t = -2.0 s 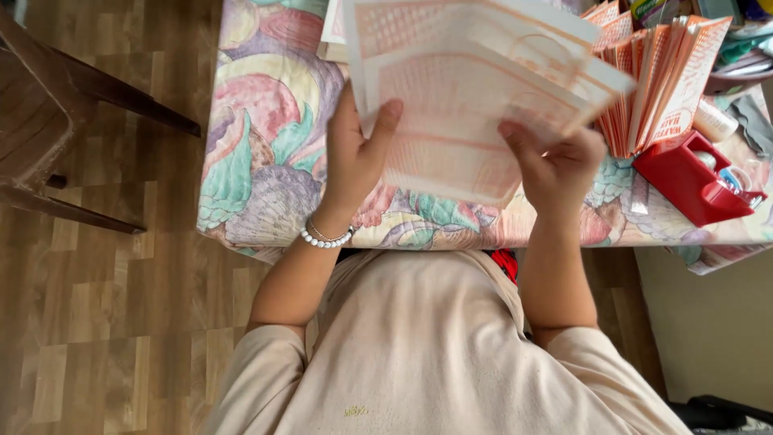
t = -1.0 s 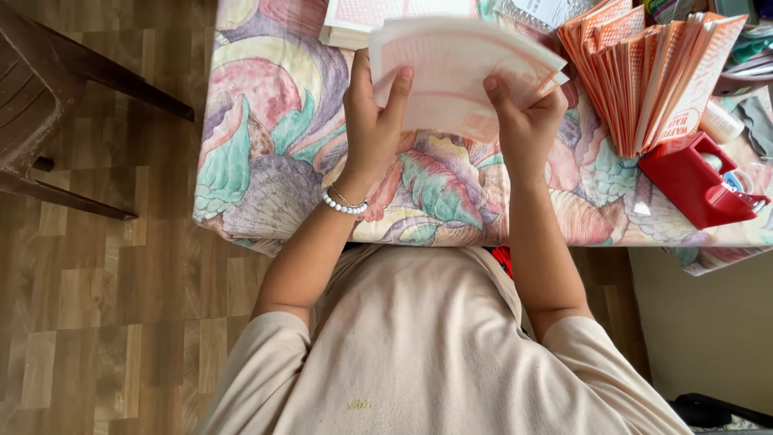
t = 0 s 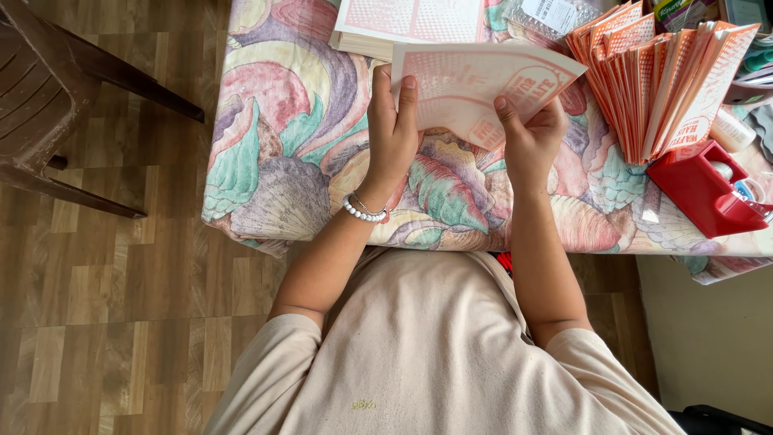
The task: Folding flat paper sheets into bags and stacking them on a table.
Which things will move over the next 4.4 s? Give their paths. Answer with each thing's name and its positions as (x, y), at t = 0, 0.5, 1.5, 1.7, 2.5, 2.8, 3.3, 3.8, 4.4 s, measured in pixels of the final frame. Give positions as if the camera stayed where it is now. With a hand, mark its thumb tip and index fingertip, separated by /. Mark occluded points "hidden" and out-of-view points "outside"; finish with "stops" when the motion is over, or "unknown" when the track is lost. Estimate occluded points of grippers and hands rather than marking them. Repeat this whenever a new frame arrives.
bunch of white paper sheets with orange print: (469, 97) (465, 93) (458, 122) (459, 129) (458, 120) (458, 118) (462, 119) (471, 190) (465, 170)
left hand: (409, 80)/(413, 76) (409, 84)/(414, 78) (423, 114)/(354, 41) (406, 123)/(381, 67) (389, 112)/(398, 116) (392, 106)/(392, 124) (395, 109)/(398, 124) (405, 165)/(400, 178) (401, 112)/(414, 106)
right hand: (498, 97)/(512, 96) (496, 103)/(505, 102) (510, 109)/(517, 107) (512, 114)/(517, 114) (498, 125)/(513, 122) (511, 129)/(592, 66) (474, 72)/(466, 67) (475, 127)/(473, 126) (453, 119)/(452, 111)

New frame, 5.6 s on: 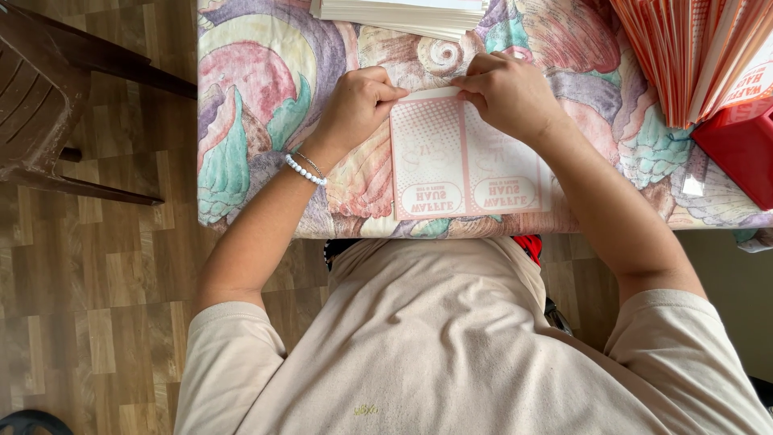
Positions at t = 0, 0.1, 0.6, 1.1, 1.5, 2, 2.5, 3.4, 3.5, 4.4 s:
bunch of white paper sheets with orange print: (467, 153) (469, 153) (480, 126) (457, 115) (451, 116) (450, 117) (447, 117) (471, 180) (473, 175) (466, 161)
left hand: (405, 96)/(404, 99) (406, 94)/(406, 95) (407, 113)/(412, 136) (374, 113)/(370, 131) (356, 113)/(366, 125) (362, 111)/(373, 110) (361, 111)/(370, 125) (389, 154)/(389, 139) (385, 130)/(378, 98) (389, 104)/(407, 101)
right hand: (462, 88)/(454, 84) (472, 87)/(466, 85) (554, 101)/(616, 9) (539, 107)/(558, 77) (535, 114)/(552, 81) (527, 114)/(538, 86) (455, 106)/(468, 80) (482, 96)/(478, 104) (475, 91)/(471, 102) (477, 98)/(453, 97)

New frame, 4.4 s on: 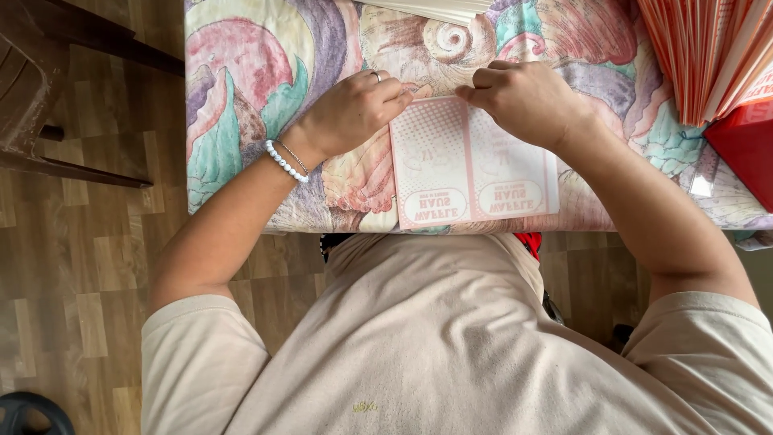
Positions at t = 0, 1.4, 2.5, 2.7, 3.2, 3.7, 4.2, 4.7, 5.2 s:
bunch of white paper sheets with orange print: (471, 160) (470, 115) (464, 120) (463, 120) (487, 170) (475, 154) stops
left hand: (393, 97)/(412, 94) (384, 104)/(380, 122) (377, 110)/(384, 125) (376, 109)/(378, 130) (390, 160)/(391, 128) (397, 99)/(403, 95) (403, 96)/(417, 90) (405, 96)/(386, 119) (408, 97)/(425, 93)
right hand: (485, 92)/(460, 91) (536, 108)/(573, 64) (465, 75)/(464, 71) (465, 72)/(463, 72) (499, 90)/(490, 103) (458, 84)/(456, 87) (467, 91)/(459, 90) (463, 96)/(463, 99) (449, 102)/(450, 97)

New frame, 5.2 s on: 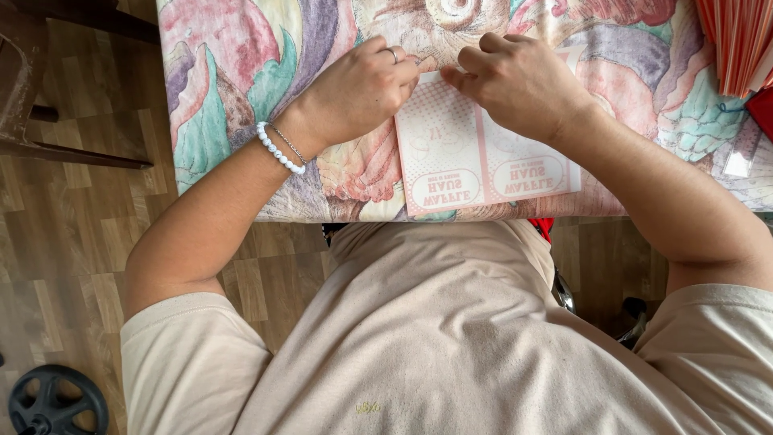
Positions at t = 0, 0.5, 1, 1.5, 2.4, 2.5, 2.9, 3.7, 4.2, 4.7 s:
left hand: (408, 77)/(427, 70) (395, 85)/(424, 63) (398, 80)/(404, 82) (409, 73)/(398, 88) (390, 67)/(389, 87) (400, 70)/(399, 78) (393, 69)/(393, 88) (392, 87)/(433, 57) (418, 111)/(442, 71) (427, 110)/(450, 69)
right hand: (455, 80)/(457, 73) (459, 81)/(447, 74) (461, 80)/(450, 77) (464, 80)/(433, 74) (473, 82)/(431, 76) (474, 79)/(432, 71) (471, 81)/(431, 71) (470, 78)/(432, 69) (475, 70)/(493, 79) (486, 65)/(504, 81)

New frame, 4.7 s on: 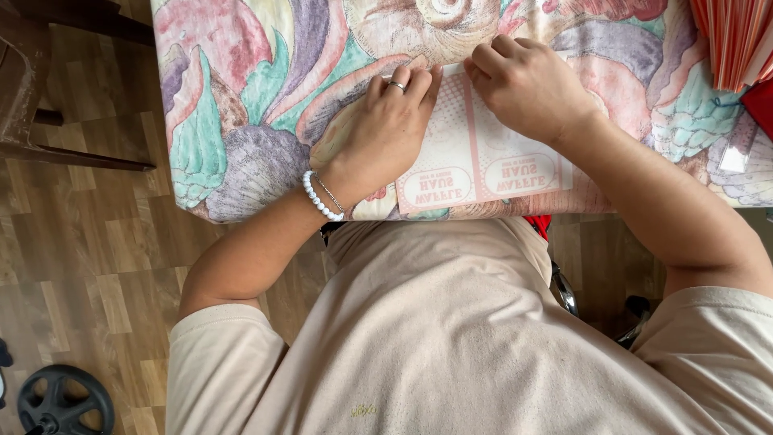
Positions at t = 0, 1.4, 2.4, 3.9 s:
left hand: (415, 109)/(437, 67) (443, 92)/(466, 62) (470, 95)/(492, 53) (486, 52)/(486, 63)
right hand: (474, 63)/(493, 79) (530, 60)/(530, 78) (553, 50)/(553, 64) (555, 55)/(552, 35)

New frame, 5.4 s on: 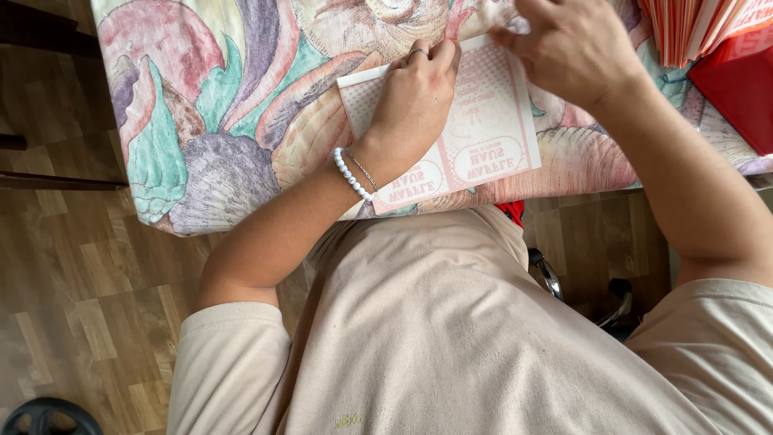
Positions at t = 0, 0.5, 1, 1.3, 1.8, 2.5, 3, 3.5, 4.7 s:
bunch of white paper sheets with orange print: (440, 124) (442, 123) (439, 123) (435, 114) (408, 87) (433, 163) (422, 166) (397, 175) (387, 185)
left hand: (432, 78)/(450, 43) (435, 77)/(449, 44) (427, 58)/(440, 43) (434, 49)/(452, 6) (309, 94)/(323, 85) (326, 153)/(333, 198) (353, 144)/(348, 178) (329, 110)/(344, 119) (326, 116)/(328, 94)
right hand: (497, 38)/(498, 29) (515, 30)/(493, 29) (607, 76)/(613, 11) (608, 66)/(651, 9) (451, 78)/(488, 16) (472, 117)/(507, 99) (351, 91)/(346, 58) (336, 104)/(339, 90) (335, 103)/(335, 112)

